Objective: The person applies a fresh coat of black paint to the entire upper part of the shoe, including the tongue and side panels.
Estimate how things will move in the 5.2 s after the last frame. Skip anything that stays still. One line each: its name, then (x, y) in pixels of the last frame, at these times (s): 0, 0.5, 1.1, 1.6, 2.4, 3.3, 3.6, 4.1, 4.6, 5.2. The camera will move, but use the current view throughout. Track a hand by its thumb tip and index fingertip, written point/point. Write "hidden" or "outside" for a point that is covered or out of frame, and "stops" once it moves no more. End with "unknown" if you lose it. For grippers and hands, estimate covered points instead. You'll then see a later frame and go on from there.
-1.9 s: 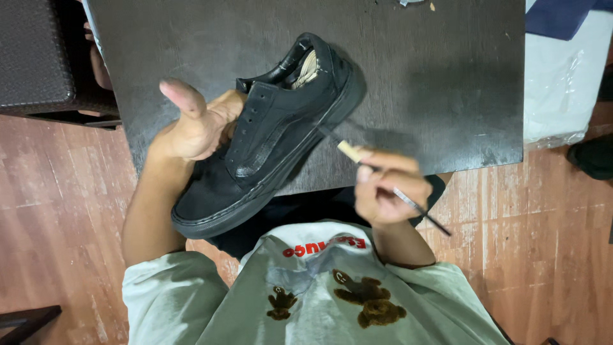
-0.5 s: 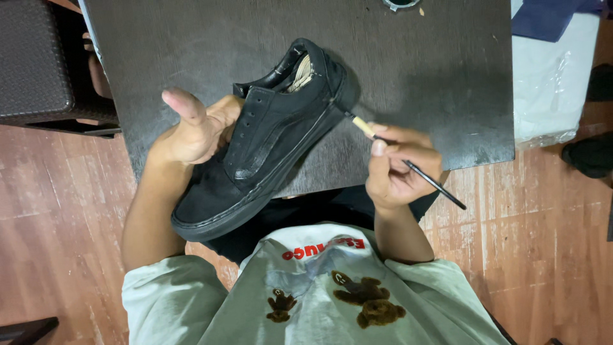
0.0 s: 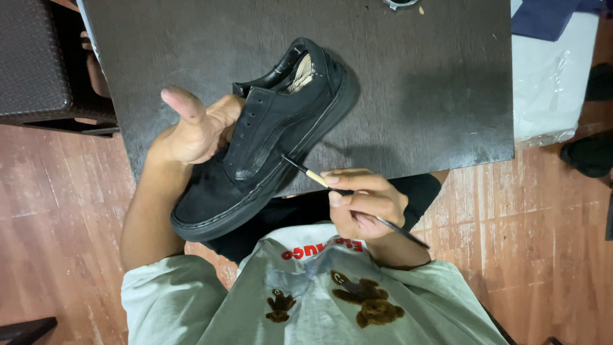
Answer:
black canvas sneaker: (268, 145) (267, 146) (263, 144) (265, 144) (265, 144) (262, 143) (245, 141) (253, 119) (254, 117) (250, 125)
thin black paintbrush: (355, 201) (372, 192) (375, 179) (354, 202) (355, 199) (367, 186) (468, 68) outside outside (407, 95)
left hand: (164, 84)/(260, 131) (173, 89)/(266, 132) (181, 90)/(269, 139) (192, 95)/(259, 134) (187, 94)/(263, 135) (179, 81)/(277, 125) (146, 55)/(254, 134) (147, 35)/(220, 98) (148, 37)/(253, 100) (170, 41)/(260, 113)
right hand: (327, 192)/(335, 204) (345, 174)/(350, 187) (347, 172)/(358, 182) (327, 192)/(337, 204) (326, 193)/(338, 205) (339, 174)/(343, 191) (523, 107)/(530, 81) outside outside (376, 106)/(388, 103)

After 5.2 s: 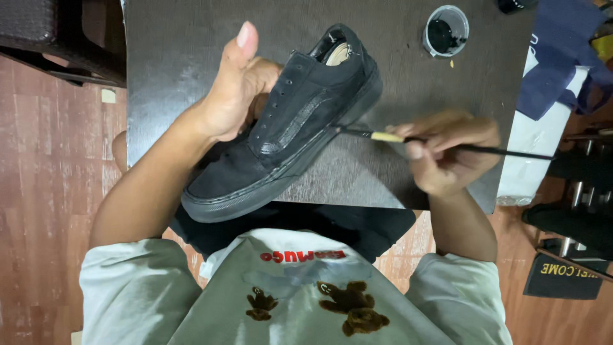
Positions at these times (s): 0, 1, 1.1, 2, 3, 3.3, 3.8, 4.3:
black canvas sneaker: (288, 131) (286, 132) (286, 131) (289, 134) (278, 98) (280, 95) (282, 92) (300, 126)
thin black paintbrush: (443, 145) (418, 153) (420, 152) (420, 160) (543, 70) (527, 59) (507, 46) (487, 121)
left hand: (243, 28)/(295, 121) (249, 35)/(306, 120) (249, 35)/(307, 120) (244, 38)/(292, 123) outside/(297, 56) outside/(299, 47) outside/(294, 38) (239, 47)/(339, 56)
right hand: (412, 146)/(423, 145) (382, 152)/(396, 154) (387, 152)/(406, 152) (383, 160)/(397, 158) (539, 44)/(539, 52) (508, 41)/(512, 47) (483, 31)/(487, 36) (464, 115)/(500, 121)

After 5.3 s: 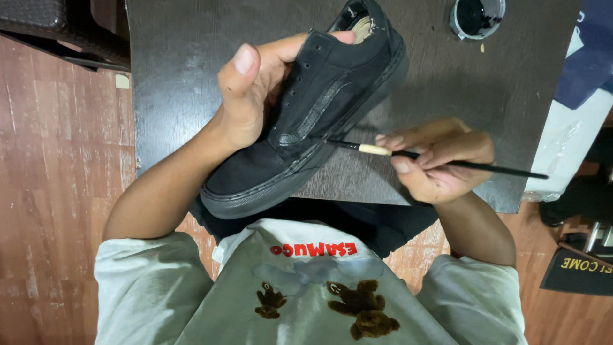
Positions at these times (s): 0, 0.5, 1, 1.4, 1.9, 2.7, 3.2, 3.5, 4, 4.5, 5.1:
thin black paintbrush: (429, 158) (430, 149) (452, 153) (444, 162) (436, 157) (418, 166) (414, 163) (423, 154) (455, 127) (469, 133) (475, 127)
left hand: (251, 47)/(354, 45) (254, 47)/(355, 44) (255, 50)/(357, 48) (259, 55)/(356, 48) (258, 59)/(354, 47) (259, 55)/(357, 42) (267, 60)/(355, 47) (262, 57)/(355, 42) (268, 60)/(350, 46) (277, 60)/(350, 42) (276, 61)/(351, 43)
right hand: (396, 160)/(419, 162) (397, 146)/(416, 152) (413, 150)/(432, 153) (400, 164)/(415, 164) (389, 160)/(405, 159) (376, 163)/(391, 169) (375, 164)/(385, 166) (381, 156)/(383, 155) (418, 123)/(425, 123) (433, 127)/(452, 130) (435, 119)/(450, 119)

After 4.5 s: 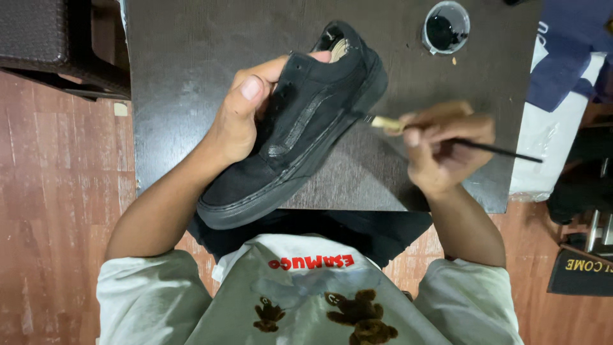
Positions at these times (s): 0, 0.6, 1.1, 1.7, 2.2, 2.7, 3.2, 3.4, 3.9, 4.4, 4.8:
black canvas sneaker: (298, 131) (301, 131) (302, 105) (278, 88) (306, 116) (314, 109) (317, 120) (313, 122) (299, 143) stops
thin black paintbrush: (443, 137) (448, 131) (578, 85) (586, 94) outside (560, 52) (517, 41) (508, 41) (550, 37) (529, 59) (468, 137)
left hand: (263, 80)/(329, 62) (262, 82)/(331, 63) (188, 68)/(299, 33) (163, 53)/(262, 57) (218, 113)/(307, 92) (227, 110)/(318, 58) (268, 101)/(319, 47) (277, 99)/(310, 29) (242, 93)/(320, 50) (242, 86)/(333, 48) (260, 112)/(335, 59)
right hand: (410, 133)/(428, 135) (411, 126)/(425, 126) (565, 59)/(579, 74) (585, 78)/outside outside/(603, 99) (529, 36)/(546, 41) (491, 28)/(496, 31) (485, 33)/(488, 32) (556, 34)/(571, 43) (474, 74)/(534, 54) (415, 140)/(448, 134)

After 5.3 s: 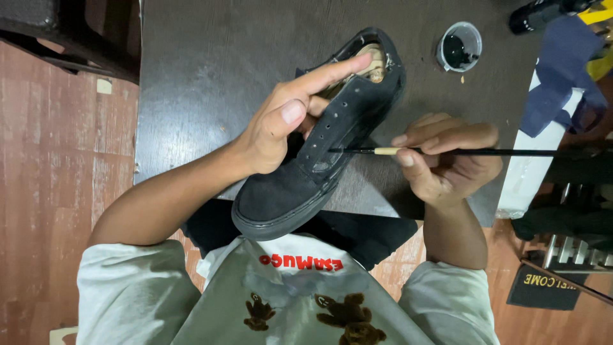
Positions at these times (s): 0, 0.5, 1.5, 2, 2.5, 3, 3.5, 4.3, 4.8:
black canvas sneaker: (321, 142) (325, 145) (326, 146) (327, 146) (327, 148) (326, 146) (329, 143) (312, 117) (309, 106)
thin black paintbrush: (457, 151) (460, 158) (472, 168) (459, 177) (473, 186) (456, 197) (451, 197) (606, 87) (562, 58)
left hand: (303, 101)/(367, 59) (311, 108)/(368, 62) (316, 105)/(369, 65) (318, 105)/(367, 63) (318, 109)/(369, 68) (319, 111)/(370, 72) (316, 104)/(364, 66) (248, 16)/(331, 20) (253, 3)/(322, 25)
right hand: (401, 147)/(432, 147) (397, 152)/(421, 154) (431, 155)/(460, 159) (409, 157)/(428, 163) (426, 156)/(443, 164) (390, 171)/(402, 181) (404, 161)/(419, 178) (578, 49)/(574, 73) (540, 44)/(541, 53)

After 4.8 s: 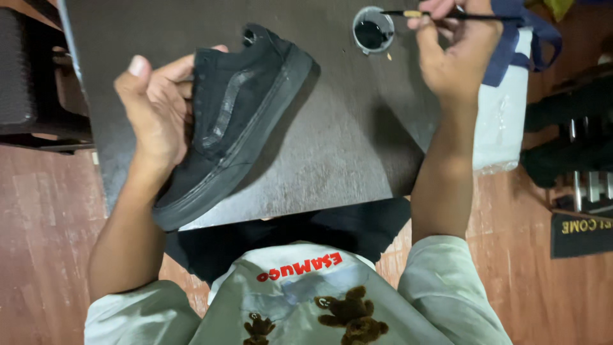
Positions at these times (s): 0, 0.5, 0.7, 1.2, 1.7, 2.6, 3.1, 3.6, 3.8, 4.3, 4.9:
black canvas sneaker: (234, 127) (239, 134) (242, 132) (248, 153) (250, 167) stops
thin black paintbrush: (452, 16) (413, 12) (403, 22) (462, 7) (387, 114) (378, 153) (371, 162) (365, 167) (385, 156) (401, 172) (383, 170)
left hand: (139, 61)/(226, 56) (176, 70)/(235, 91) (188, 80)/(195, 103) (227, 92)/(218, 119) (263, 124)/(249, 162) (256, 121)/(274, 136) (258, 122)/(263, 147) (256, 122)/(251, 155) (252, 120)/(232, 155) (253, 120)/(249, 152) (250, 114)/(251, 146)
right hand: (430, 10)/(432, 17) (403, 13)/(406, 13) (402, 14)/(404, 20) (442, 10)/(482, 10) (359, 133)/(391, 117) (320, 159)/(345, 154) (314, 164)/(335, 163) (311, 163)/(330, 168) (334, 143)/(350, 150) (336, 170)/(357, 176) (330, 150)/(342, 159)

